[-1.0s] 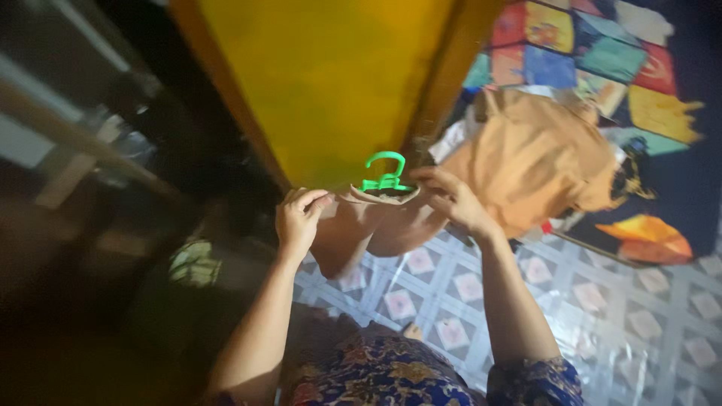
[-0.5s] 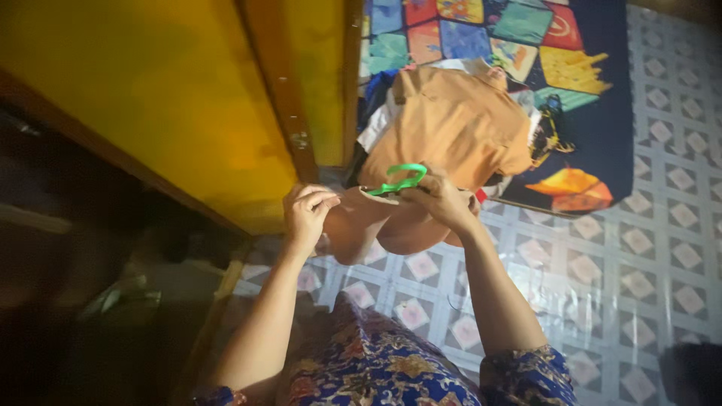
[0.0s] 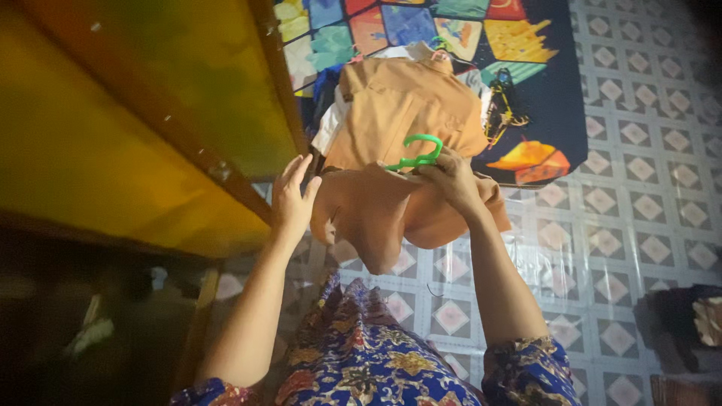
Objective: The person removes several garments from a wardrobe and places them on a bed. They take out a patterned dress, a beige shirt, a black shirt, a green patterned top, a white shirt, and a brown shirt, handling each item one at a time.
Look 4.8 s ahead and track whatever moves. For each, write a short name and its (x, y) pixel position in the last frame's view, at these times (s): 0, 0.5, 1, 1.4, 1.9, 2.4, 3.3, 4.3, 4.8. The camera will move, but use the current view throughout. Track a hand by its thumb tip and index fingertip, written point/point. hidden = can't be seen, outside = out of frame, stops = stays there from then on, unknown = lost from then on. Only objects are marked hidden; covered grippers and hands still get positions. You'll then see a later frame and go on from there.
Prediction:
beige garment on green hanger: (395, 214) (392, 186) (397, 154) (403, 144) (416, 101) (414, 105) (157, 153) stops
yellow wardrobe door with painted bird: (102, 158) (102, 158) (102, 158) (102, 158) (102, 158) (102, 158) (102, 158) outside outside
left hand: (319, 178)/(308, 155) (315, 161)/(306, 140) (319, 140)/(311, 119) (342, 115)/(330, 93) (349, 107)/(336, 86) (327, 131)/(310, 113) (193, 243)/(135, 259) (170, 273)/(115, 273) (108, 259)/(46, 262)
right hand: (424, 171)/(420, 167) (439, 147)/(438, 140) (446, 108)/(447, 107) (446, 89)/(448, 91) (435, 87)/(444, 57) (390, 125)/(387, 92) (248, 214)/(220, 195) (204, 213)/(176, 190) (163, 195)/(126, 171)

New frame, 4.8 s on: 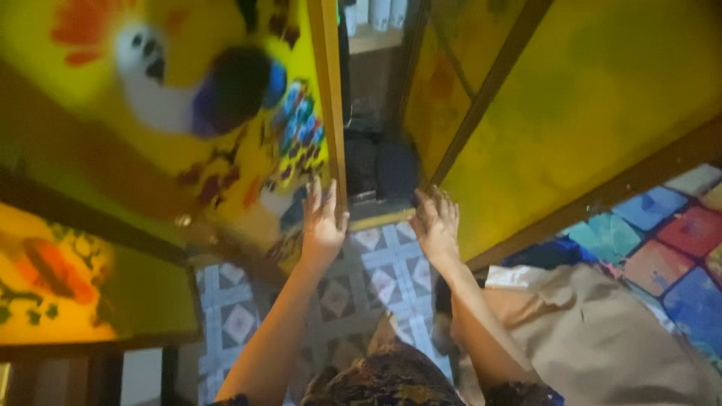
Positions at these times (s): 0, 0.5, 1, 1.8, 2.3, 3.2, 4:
yellow wardrobe door with painted bird: (192, 124) (172, 71) (155, 48) (136, 9) stops
black garment on green hanger: (344, 73) (344, 73) (344, 73) (349, 56) (351, 45) (375, 45) (398, 162)
left hand: (346, 210)/(331, 179) (321, 152)/(302, 116) (299, 146)/(290, 110) (299, 112)/(297, 84) (291, 96)/(297, 80) (307, 114)/(322, 95) (362, 128)/(363, 91)
right hand: (411, 218)/(419, 188) (394, 164)/(405, 136) (380, 119)/(391, 94) (356, 15)/outside outside outside (435, 145)/(430, 147)

